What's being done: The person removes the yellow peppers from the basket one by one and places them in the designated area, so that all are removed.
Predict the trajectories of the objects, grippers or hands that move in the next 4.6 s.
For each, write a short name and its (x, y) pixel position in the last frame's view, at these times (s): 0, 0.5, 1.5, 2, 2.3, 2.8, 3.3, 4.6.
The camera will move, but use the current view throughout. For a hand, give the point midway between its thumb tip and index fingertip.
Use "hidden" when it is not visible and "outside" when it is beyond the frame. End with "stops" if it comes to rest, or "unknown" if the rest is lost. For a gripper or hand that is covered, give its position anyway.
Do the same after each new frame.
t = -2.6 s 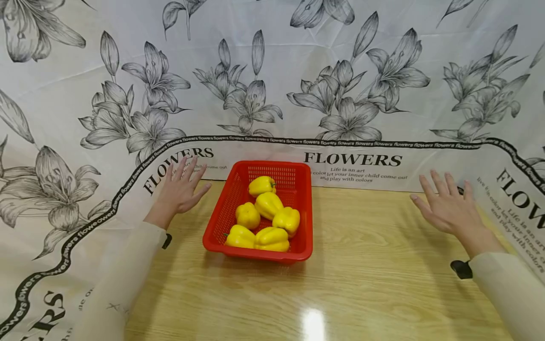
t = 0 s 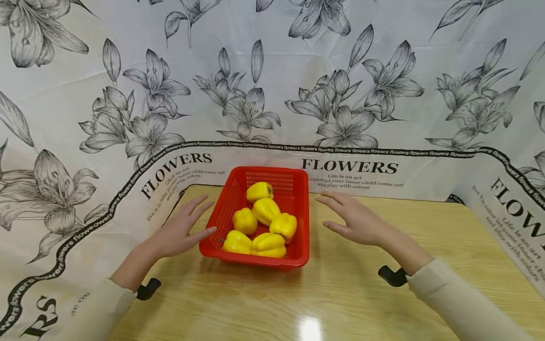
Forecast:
yellow bell pepper: (284, 226) (284, 226) (284, 226) (284, 226) (281, 228) (281, 229) (280, 227) (285, 207)
left hand: (223, 215) (224, 224) (231, 230) stops
right hand: (327, 210) (313, 215) (295, 220) (289, 226) (287, 228) (286, 229) (285, 230) (292, 207)

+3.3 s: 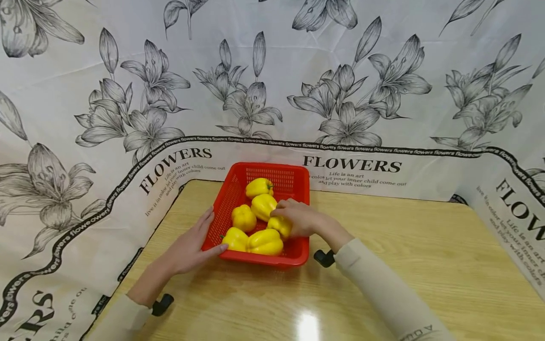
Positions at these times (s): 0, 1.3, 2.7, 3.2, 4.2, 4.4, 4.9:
yellow bell pepper: (280, 225) (285, 206) (316, 195) (325, 196) (331, 200) stops
right hand: (285, 228) (292, 206) (326, 184) (336, 184) (343, 187) (343, 189) (340, 192)

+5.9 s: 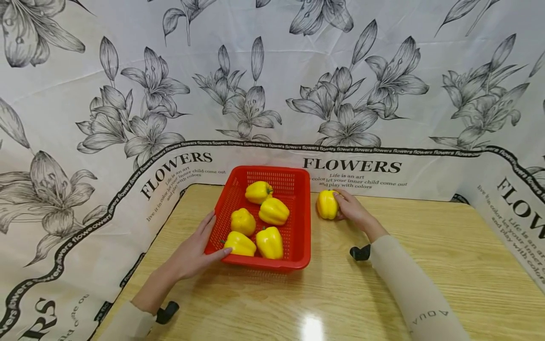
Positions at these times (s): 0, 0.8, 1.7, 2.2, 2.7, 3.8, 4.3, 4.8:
right hand: (341, 191) (346, 191) (349, 193) (334, 201) (315, 206) (280, 226) (274, 231) (272, 231)

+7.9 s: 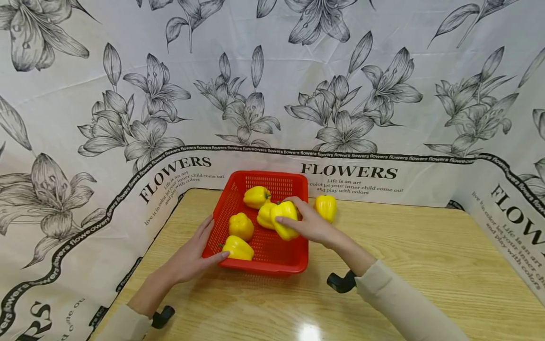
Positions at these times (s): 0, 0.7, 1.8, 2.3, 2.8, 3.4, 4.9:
yellow bell pepper: (285, 220) (295, 213) (332, 203) (343, 203) (350, 203) (350, 209) (352, 210)
right hand: (287, 210) (301, 202) (338, 192) (349, 192) (357, 191) (359, 197) (368, 197)

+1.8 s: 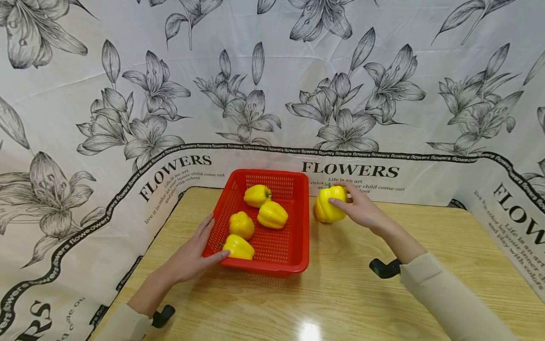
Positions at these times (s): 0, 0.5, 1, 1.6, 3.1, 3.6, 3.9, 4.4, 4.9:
yellow bell pepper: (333, 203) (344, 202) (351, 202) (351, 208) stops
right hand: (339, 192) (350, 191) (359, 190) (360, 196) (369, 196) (371, 194) (365, 194) (348, 195) (325, 202)

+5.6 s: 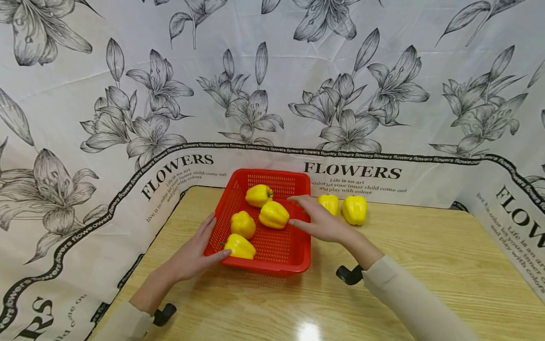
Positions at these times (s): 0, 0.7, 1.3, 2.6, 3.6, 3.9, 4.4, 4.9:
yellow bell pepper: (274, 215) (274, 215) (272, 215) (269, 210) (291, 197) (302, 201) (318, 203) (335, 202)
right hand: (296, 210) (282, 211) (276, 212) (279, 203) (304, 190) (316, 192) (332, 194) (349, 193)

